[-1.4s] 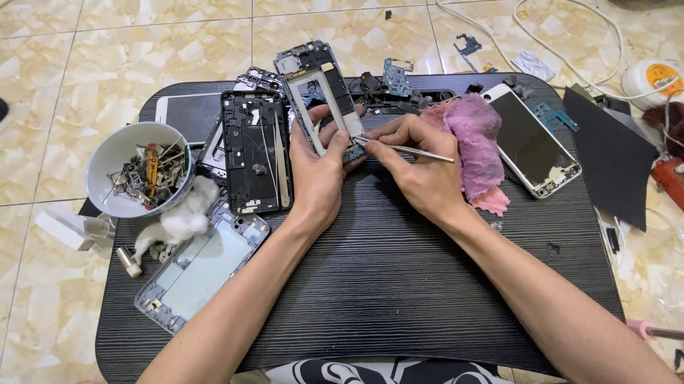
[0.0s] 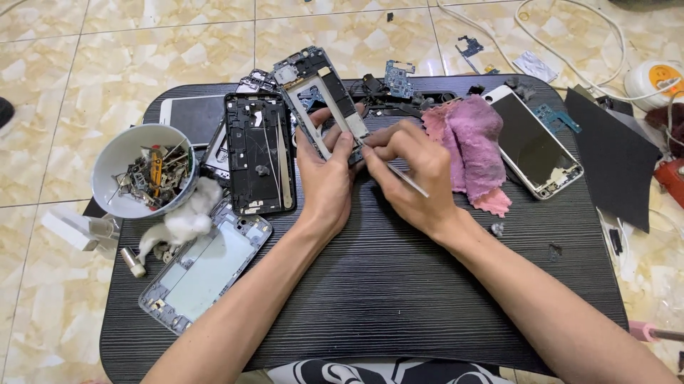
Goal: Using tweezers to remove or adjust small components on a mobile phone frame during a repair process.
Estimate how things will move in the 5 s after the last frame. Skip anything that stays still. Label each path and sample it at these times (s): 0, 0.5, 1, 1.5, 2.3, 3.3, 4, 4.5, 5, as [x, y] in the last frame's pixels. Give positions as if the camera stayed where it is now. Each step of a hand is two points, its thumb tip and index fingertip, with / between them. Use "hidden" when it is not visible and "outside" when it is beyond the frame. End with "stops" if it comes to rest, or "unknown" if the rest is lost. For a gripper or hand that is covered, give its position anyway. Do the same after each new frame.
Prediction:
gray phone midframe with cutout: [322, 106] [328, 104] [340, 95] [344, 92] [345, 101] [339, 103] [325, 108] stops
metal tweezers: [395, 171] [418, 151] [412, 152] [412, 152] [413, 153] [421, 146] [413, 163] [403, 167] [409, 164]
left hand: [351, 135]/[328, 111] [352, 132]/[334, 108] [344, 125]/[343, 103] [347, 127]/[346, 104] [349, 128]/[348, 107] [334, 123]/[338, 117] [356, 131]/[336, 132] [357, 133]/[337, 124] [350, 139]/[332, 125]
right hand: [366, 147]/[381, 163] [383, 132]/[397, 141] [371, 143]/[384, 140] [373, 146]/[382, 136] [374, 150]/[386, 151] [382, 134]/[394, 136] [378, 141]/[394, 153] [366, 145]/[381, 157] [370, 144]/[385, 157]

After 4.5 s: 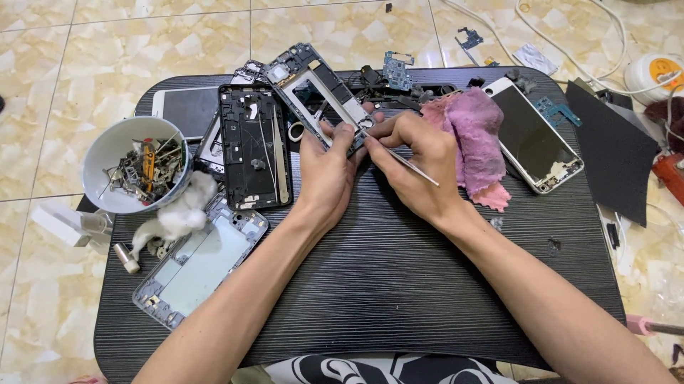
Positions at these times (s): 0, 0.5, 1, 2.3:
left hand: [355, 125]/[335, 116] [348, 132]/[329, 117] [347, 131]/[330, 131] [355, 127]/[333, 114]

